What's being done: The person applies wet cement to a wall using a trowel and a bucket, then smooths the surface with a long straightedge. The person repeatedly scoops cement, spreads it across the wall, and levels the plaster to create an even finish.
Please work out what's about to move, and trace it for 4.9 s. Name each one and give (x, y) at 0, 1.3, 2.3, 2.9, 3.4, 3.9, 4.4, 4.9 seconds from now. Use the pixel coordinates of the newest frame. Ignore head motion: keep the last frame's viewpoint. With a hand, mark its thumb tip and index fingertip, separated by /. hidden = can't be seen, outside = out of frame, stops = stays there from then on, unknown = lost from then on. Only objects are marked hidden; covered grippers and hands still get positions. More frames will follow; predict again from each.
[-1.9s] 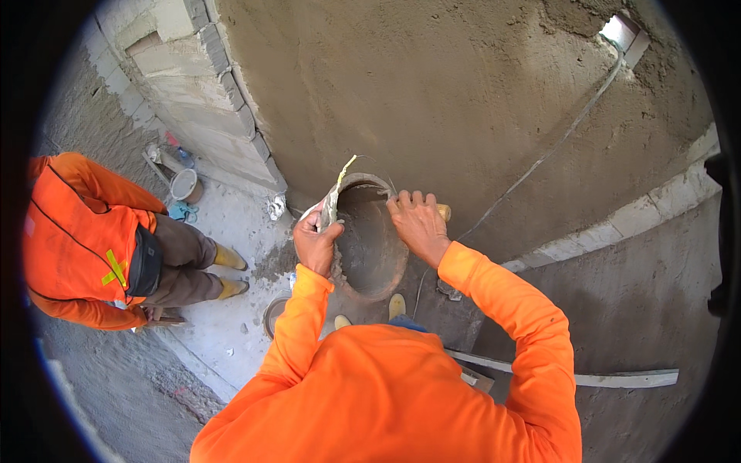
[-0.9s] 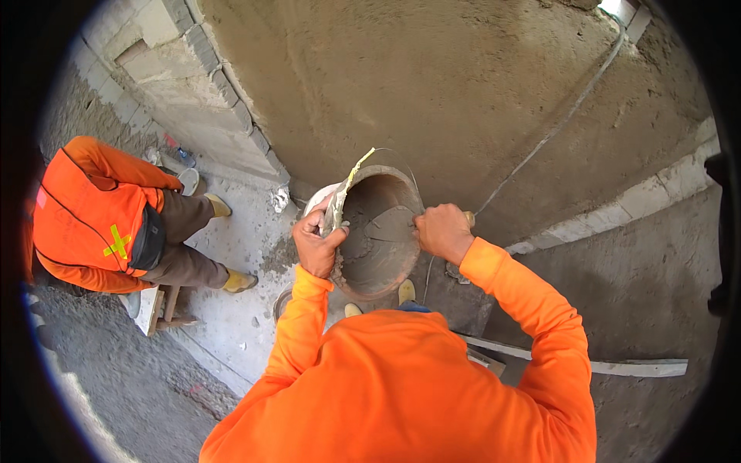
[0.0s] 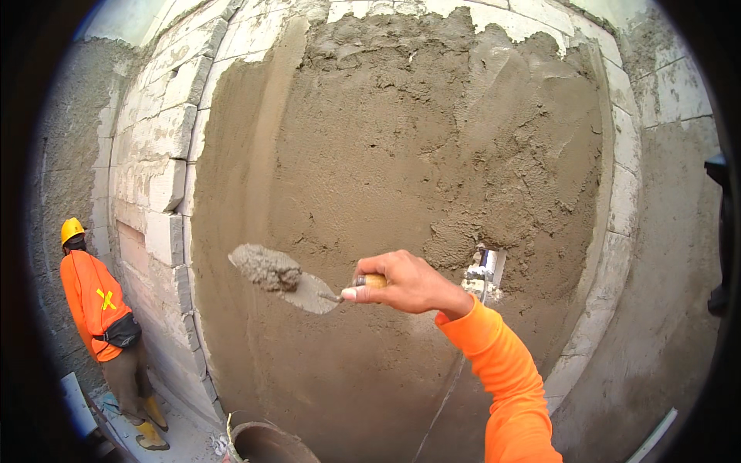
steel trowel with wooden handle: (322, 295) (425, 124) (469, 43) (432, 49) (443, 87) (295, 425) (251, 448) outside
cement bucket with wire handle: (272, 447) (233, 457) hidden hidden hidden outside outside outside
left hand: (249, 460)/(244, 461) outside (219, 461)/outside outside outside outside/(220, 461) (218, 462)/(215, 458) outside/(214, 457)
right hand: (348, 295)/(365, 291) (457, 132)/(467, 121) (482, 57)/(489, 47) (447, 54)/(456, 49) (463, 105)/(472, 95) (324, 425)/(323, 413) outside/(275, 458) outside

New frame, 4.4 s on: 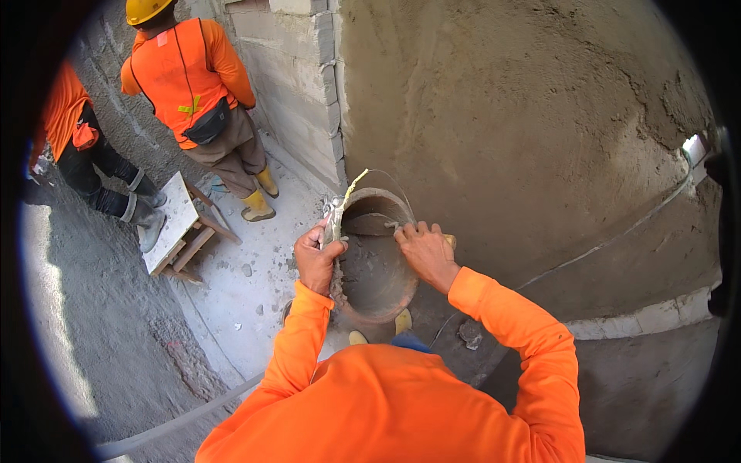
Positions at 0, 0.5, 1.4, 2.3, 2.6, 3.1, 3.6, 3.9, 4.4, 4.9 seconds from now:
steel trowel with wooden handle: (382, 226) (376, 252) (431, 163) hidden hidden hidden hidden hidden hidden hidden
cement bucket with wire handle: (370, 255) (365, 256) (364, 228) (332, 188) (332, 178) hidden hidden hidden hidden hidden
left hand: (339, 244)/(336, 239) (338, 248)/(338, 239) (323, 231)/(320, 215) (311, 214)/(306, 218) (313, 213)/(309, 218) (326, 211)/(320, 219) (335, 211)/(323, 220) (331, 213)/(325, 219) (329, 219)/(320, 222) (324, 230)/(318, 233)
right hand: (412, 254)/(407, 243) (410, 269)/(404, 258) (457, 178)/(477, 171) unknown

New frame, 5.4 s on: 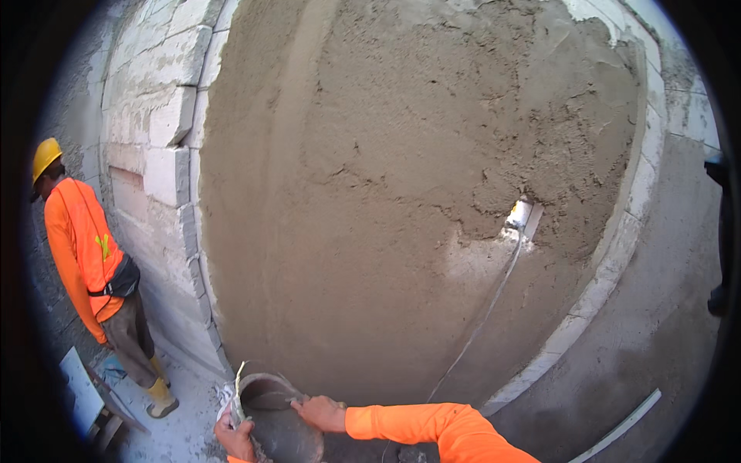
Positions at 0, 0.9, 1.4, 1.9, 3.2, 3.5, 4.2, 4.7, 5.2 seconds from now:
steel trowel with wooden handle: (281, 400) (287, 436) (247, 424) (269, 422) (285, 424) (289, 426) (239, 261) (411, 1) (392, 9)
cement bucket with wire handle: (278, 419) (272, 420) (266, 414) (266, 417) (266, 410) (269, 412) (223, 394) (186, 368) (196, 357)
left hand: (248, 423)/(241, 410) (245, 427)/(240, 419) (222, 417)/(219, 404) (219, 416)/(214, 414) (240, 419)/(231, 417) (246, 421)/(239, 418) (195, 407)/(194, 411) (171, 394)/(170, 402) (181, 379)/(177, 393)
right hand: (308, 416)/(299, 405) (310, 445)/(314, 440) (289, 441)/(275, 429) (298, 431)/(287, 422) (310, 427)/(311, 420) (310, 430)/(314, 421) (275, 266)/(290, 256) (421, 10)/(419, 22) (419, 18)/(429, 10)

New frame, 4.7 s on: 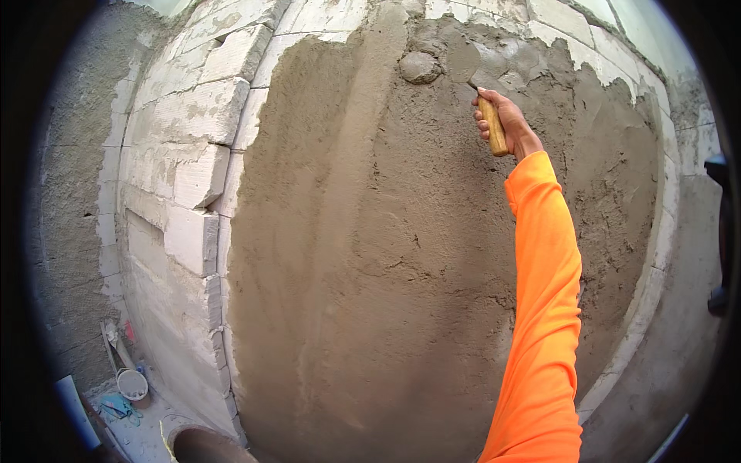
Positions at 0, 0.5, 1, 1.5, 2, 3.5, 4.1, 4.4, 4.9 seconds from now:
steel trowel with wooden handle: (470, 79) (450, 87) (445, 52) (464, 52) (464, 71) hidden (497, 285) (631, 158) (532, 144)
cement bucket with wire handle: (212, 447) (222, 436) hidden hidden hidden (311, 442) (282, 425) hidden hidden
left hand: outside (205, 456)/outside (213, 446)/(208, 453) (217, 449)/(212, 451) (216, 444)/(210, 453) (276, 453)/(263, 453) (238, 435)/(234, 438) (225, 436)/(221, 437) (211, 438)/(207, 438)
right hand: (480, 90)/(476, 103) (479, 99)/(486, 90) (471, 54)/(473, 46) (480, 59)/(493, 63) (493, 78)/(499, 70) outside (480, 325)/(477, 315) (583, 159)/(601, 165) (560, 131)/(546, 131)

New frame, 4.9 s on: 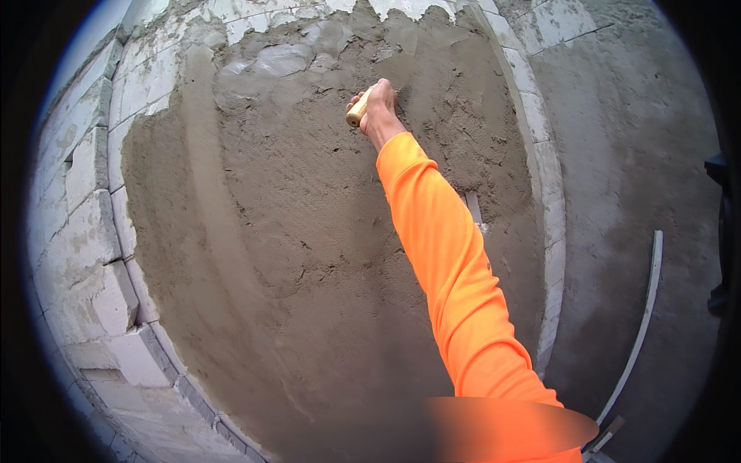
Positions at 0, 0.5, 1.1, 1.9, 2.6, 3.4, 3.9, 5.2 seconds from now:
steel trowel with wooden handle: (361, 108) (328, 74) (310, 411) outside outside outside (347, 439) (132, 208)
right hand: (383, 83)/(370, 90) (346, 57)/(335, 62) (337, 382)/(337, 389) outside outside outside (383, 452)/(378, 443) (181, 190)/(182, 205)

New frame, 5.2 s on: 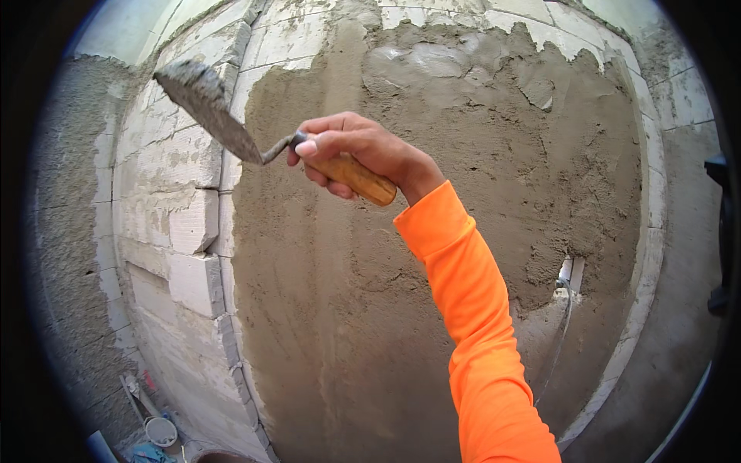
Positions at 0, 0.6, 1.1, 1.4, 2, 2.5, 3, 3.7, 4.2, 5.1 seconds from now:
steel trowel with wooden handle: (252, 148) (304, 252) (401, 49) (388, 55) (377, 162) hidden hidden hidden hidden hidden
cement bucket with wire handle: (226, 458) hidden hidden hidden hidden hidden outside hidden hidden hidden
right hand: (314, 151)/(309, 166) (325, 258)/(317, 266) (409, 63)/(418, 71) (399, 66)/(406, 74) (400, 183)/(407, 171) outside unknown

